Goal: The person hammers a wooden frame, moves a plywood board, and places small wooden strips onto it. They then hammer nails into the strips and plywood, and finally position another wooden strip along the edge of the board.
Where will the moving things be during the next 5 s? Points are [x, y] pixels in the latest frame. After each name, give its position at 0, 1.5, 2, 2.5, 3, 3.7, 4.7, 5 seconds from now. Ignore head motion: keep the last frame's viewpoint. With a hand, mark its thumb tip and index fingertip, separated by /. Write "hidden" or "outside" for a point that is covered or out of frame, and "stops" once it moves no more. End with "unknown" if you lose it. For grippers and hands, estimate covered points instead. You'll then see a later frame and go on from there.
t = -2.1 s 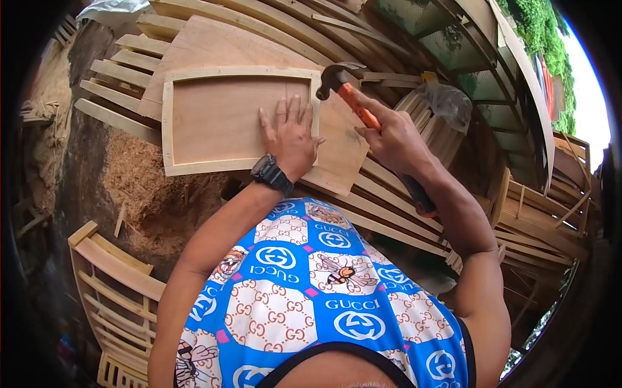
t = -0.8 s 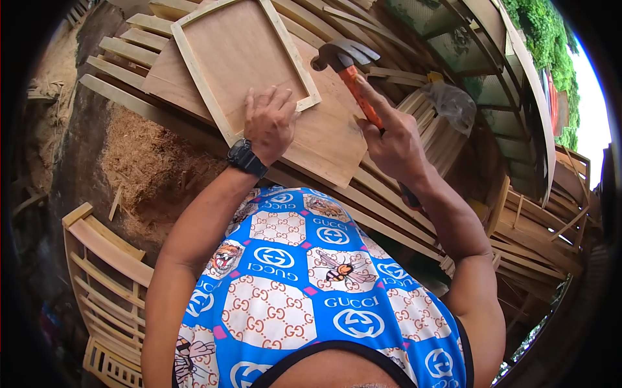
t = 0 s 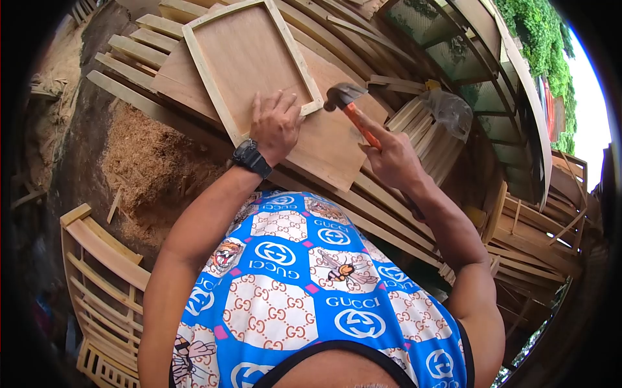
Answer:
claw hammer with orange and black handle: [370, 137] [351, 109] [347, 109] [357, 110] [370, 53] [364, 63] [360, 152] [363, 161]
wooden frame with plywood backing: [251, 68] [257, 72] [255, 73] [253, 69] [251, 71] [250, 74] [246, 66] [246, 56]
left hand: [299, 114]/[297, 106] [293, 127]/[274, 89] [291, 131]/[273, 94] [281, 138]/[279, 107] [301, 102]/[289, 69] [299, 106]/[289, 74] [194, 104]/[201, 116] [180, 78]/[174, 87]
right hand: [373, 149]/[358, 108] [347, 127]/[336, 91] [347, 130]/[345, 83] [346, 119]/[349, 82] [349, 65]/[354, 33] [344, 82]/[340, 40] [330, 151]/[344, 117] [338, 155]/[349, 127]

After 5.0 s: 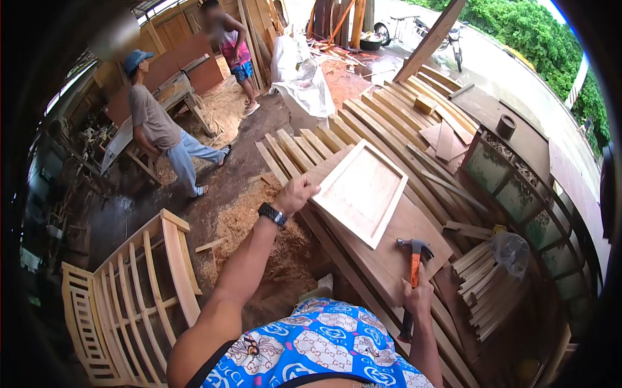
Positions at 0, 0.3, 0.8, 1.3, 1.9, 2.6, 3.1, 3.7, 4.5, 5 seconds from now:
claw hammer with orange and black handle: [413, 279] [416, 279] [431, 270] stops
wooden frame with plywood backing: [361, 192] [362, 169] [381, 207] [384, 210] [397, 192] [376, 219] [406, 303] [448, 350] hidden hidden
left hand: [319, 189]/[313, 193] [325, 159]/[317, 152] [342, 244]/[346, 235] [333, 249]/[329, 224] [350, 200]/[345, 189] [296, 216]/[302, 207] [339, 299]/[345, 294] [404, 347]/[411, 349] outside unknown
right hand: [405, 284]/[421, 264] [419, 287]/[429, 272] [465, 288]/[473, 279] [469, 287]/[476, 277] [436, 311]/[444, 298] [413, 313]/[417, 300] [402, 342]/[399, 326] outside/[433, 384] unknown

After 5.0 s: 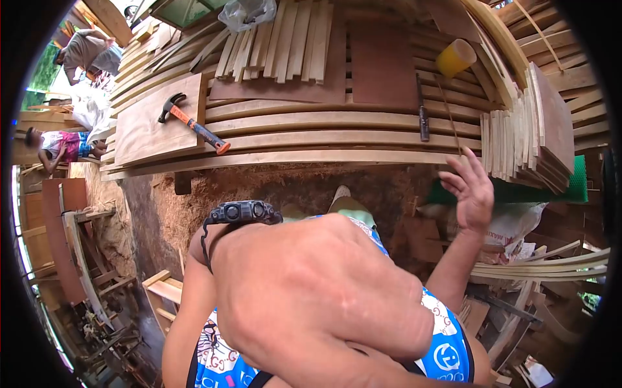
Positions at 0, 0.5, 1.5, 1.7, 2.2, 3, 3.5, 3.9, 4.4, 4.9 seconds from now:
reddish-brown plywood board: [383, 63] [383, 63] [383, 65] [383, 74] [381, 62] [396, 60] [298, 57] [204, 100] [155, 123] [142, 128]
left hand: [383, 376]/[411, 379] [115, 248]/[113, 243] [137, 213]/[142, 187] [151, 204]/[160, 174] [183, 191]/[199, 161] [233, 152]/[259, 138] [229, 93]/[236, 85] [180, 134]/[182, 131] [143, 159]/[143, 154] [129, 162]/[131, 157]
right hand: [468, 164]/[464, 148] [320, 110]/[345, 92] [380, 85]/[380, 94] [396, 99]/[388, 104] [394, 90]/[387, 93] [409, 82]/[410, 78] [348, 88]/[337, 81] [308, 65]/[304, 68] [329, 69]/[337, 56] [333, 70]/[343, 62]

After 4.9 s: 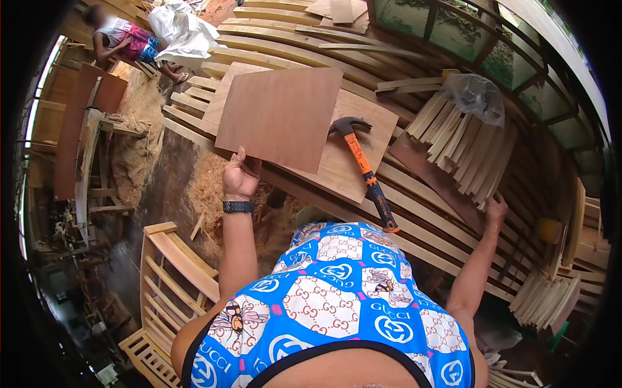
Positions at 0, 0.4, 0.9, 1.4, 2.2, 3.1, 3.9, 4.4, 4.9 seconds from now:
claw hammer with orange and black handle: [365, 169] [365, 169] [365, 169] [365, 169] [365, 169] [365, 169] [374, 166] [476, 226] [474, 235]
reddish-brown plywood board: [281, 114] [273, 114] [241, 107] [172, 95] [257, 111] [259, 114] [262, 114] [289, 130] [294, 127]
pale wooden strip: hidden [511, 173] [492, 132] [438, 100] [357, 143] [350, 189] [330, 173] stops
left hand: [239, 147]/[243, 140] [233, 139]/[237, 133] [226, 144]/[229, 141] [171, 129]/[175, 133] [205, 122]/[196, 119] [197, 113]/[198, 116] [191, 126]/[195, 125] [215, 130]/[218, 132] [225, 134]/[224, 135]
right hand: [489, 197]/[495, 190] [497, 209]/[501, 199] [485, 191]/[487, 179] [443, 162]/[442, 149] [368, 190]/[364, 171] [378, 219]/[374, 201] [377, 201]/[385, 183] [462, 234]/[461, 235] [398, 205]/[404, 193]

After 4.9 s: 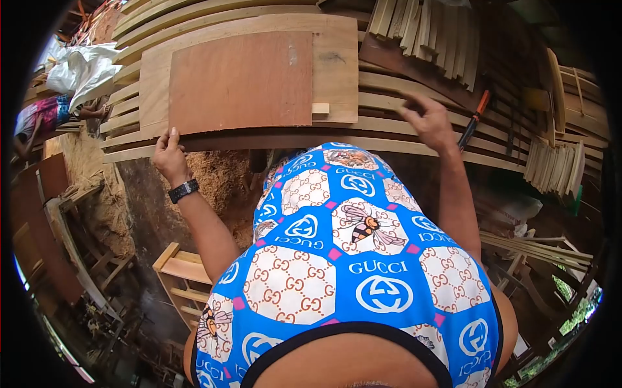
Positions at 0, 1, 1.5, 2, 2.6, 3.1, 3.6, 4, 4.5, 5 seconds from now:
reddish-brown plywood board: [243, 80] [244, 81] [235, 79] [239, 76] [234, 66] [249, 62] [242, 71] [238, 76] stops
pale wooden strip: [320, 109] [259, 121] [256, 123] [256, 118] [248, 111] [255, 120] [253, 130] stops
left hand: [172, 129]/[172, 130] [192, 131]/[180, 121] [182, 133]/[178, 132] [184, 129]/[178, 129] [178, 120]/[174, 120] [180, 121]/[175, 121] [180, 132]/[175, 132] stops
right hand: [402, 112]/[401, 98] [331, 111]/[325, 86] [331, 117]/[331, 86] [337, 116]/[334, 96] [327, 103]/[327, 89] [331, 108]/[330, 79] [331, 117]/[335, 86] [325, 128]/[329, 101] [326, 128]/[329, 97] [324, 130]/[315, 104]

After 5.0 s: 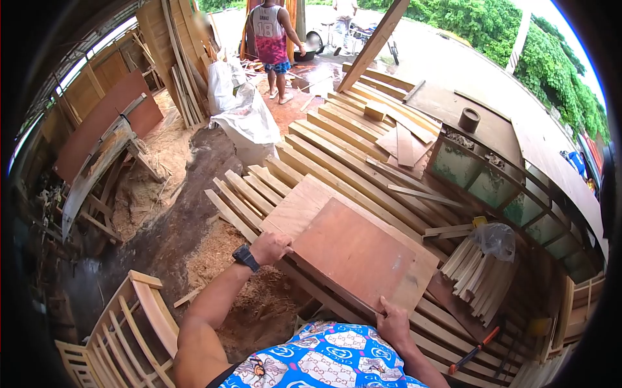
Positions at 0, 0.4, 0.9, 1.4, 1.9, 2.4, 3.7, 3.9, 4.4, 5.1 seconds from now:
bunch of small nails: hidden hidden hidden hidden hidden hidden hidden hidden [512, 248] [377, 263]
left hand: [292, 250]/[287, 246] [291, 251]/[287, 247] [293, 254]/[288, 252] [297, 245]/[290, 247] [297, 243]/[292, 247] [294, 241]/[290, 243] [295, 239]/[290, 241] [294, 239]/[289, 241] [294, 240]/[289, 241] [354, 253]/[350, 250]
right hand: [377, 315]/[382, 297] [378, 316]/[378, 299] [380, 313]/[381, 303] [378, 316]/[379, 301] [377, 317]/[379, 303] [496, 260]/[497, 250] [484, 235]/[485, 230] [495, 235]/[496, 232] [510, 240]/[511, 241] [379, 256]/[378, 253]

